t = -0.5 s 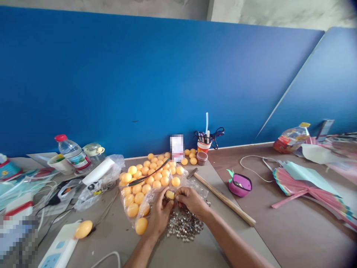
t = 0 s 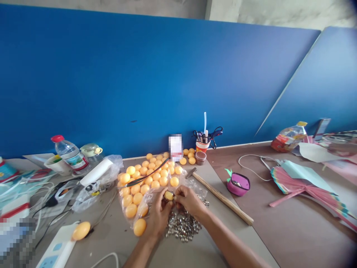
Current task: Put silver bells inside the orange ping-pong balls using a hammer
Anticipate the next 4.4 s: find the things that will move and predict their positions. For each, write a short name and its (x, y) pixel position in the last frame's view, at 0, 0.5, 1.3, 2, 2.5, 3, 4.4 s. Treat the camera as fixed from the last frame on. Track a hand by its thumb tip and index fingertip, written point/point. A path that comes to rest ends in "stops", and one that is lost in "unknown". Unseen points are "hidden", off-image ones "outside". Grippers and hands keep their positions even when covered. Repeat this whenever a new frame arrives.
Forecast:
wooden-handled hammer: (220, 197) (220, 197) (209, 192) (202, 193) (219, 192) (217, 196) (217, 196)
left hand: (171, 201)/(168, 188) (170, 196)/(168, 187) (171, 195)/(168, 188) stops
right hand: (175, 198)/(176, 197) (186, 183)/(186, 185) (196, 176)/(193, 180) (186, 187)/(184, 191) (199, 181)/(199, 181) (185, 203)/(180, 208) (174, 193)/(177, 192)

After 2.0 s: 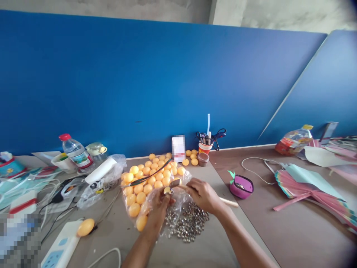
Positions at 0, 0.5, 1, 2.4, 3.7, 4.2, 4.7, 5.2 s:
wooden-handled hammer: (205, 194) (222, 194) (220, 197) (220, 197) (220, 197) (220, 197) (220, 195) (204, 199)
right hand: (188, 188)/(187, 192) (202, 182)/(201, 183) (187, 204)/(182, 208) (177, 193)/(179, 192) (174, 195)/(178, 195) (194, 179)/(193, 180) (202, 181)/(199, 181) (186, 191)/(186, 198)

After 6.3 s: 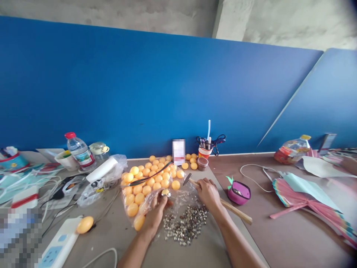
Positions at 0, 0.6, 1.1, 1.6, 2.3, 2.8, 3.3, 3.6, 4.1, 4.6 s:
orange ping-pong ball: (165, 193) (166, 193) (167, 193) (169, 195) (171, 197) (171, 198) (171, 197) (171, 197) (169, 194) (167, 194)
wooden-handled hammer: (218, 199) (216, 201) (216, 201) (216, 201) (216, 201) (216, 201) (216, 201) (216, 201) (217, 202) (204, 198)
small silver bell: hidden hidden hidden (180, 194) (176, 197) (176, 198) (176, 198) (174, 199) (172, 196) hidden
right hand: (198, 187)/(197, 188) (187, 214)/(181, 218) (184, 206)/(179, 207) (182, 199)/(180, 196) (178, 200)/(177, 200) (177, 200)/(177, 200) (177, 199)/(179, 200) (180, 192)/(182, 194) (202, 190)/(200, 190) (188, 188)/(190, 197)

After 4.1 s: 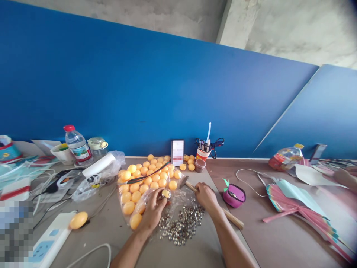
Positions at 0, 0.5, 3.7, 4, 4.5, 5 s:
wooden-handled hammer: (213, 204) (200, 199) (212, 203) stops
right hand: (198, 192)/(196, 192) (185, 189)/(187, 197) (184, 211)/(179, 214) (184, 200)/(184, 201) (177, 199)/(177, 196) (179, 203)/(180, 201)

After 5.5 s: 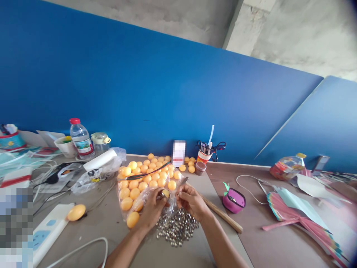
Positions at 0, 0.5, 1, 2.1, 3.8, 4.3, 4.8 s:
right hand: (178, 193)/(179, 194) (174, 197)/(175, 195) (172, 200)/(170, 201) (171, 200)/(171, 200) (178, 217)/(172, 220) (177, 220)/(171, 220) (178, 213)/(172, 212)

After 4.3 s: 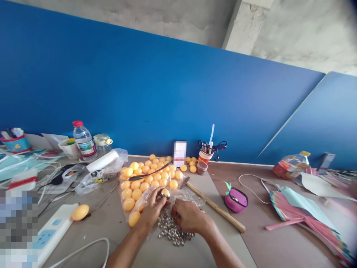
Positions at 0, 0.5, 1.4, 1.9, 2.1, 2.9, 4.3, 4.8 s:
left hand: (167, 195)/(165, 188) (165, 194)/(165, 190) (167, 195)/(166, 190) (167, 196)/(168, 191) (168, 197)/(168, 191) (168, 199)/(168, 191) stops
right hand: (179, 220)/(173, 220) (180, 213)/(174, 212) (177, 196)/(176, 193) (174, 201)/(172, 200) (173, 201)/(171, 201) (173, 201)/(173, 200) stops

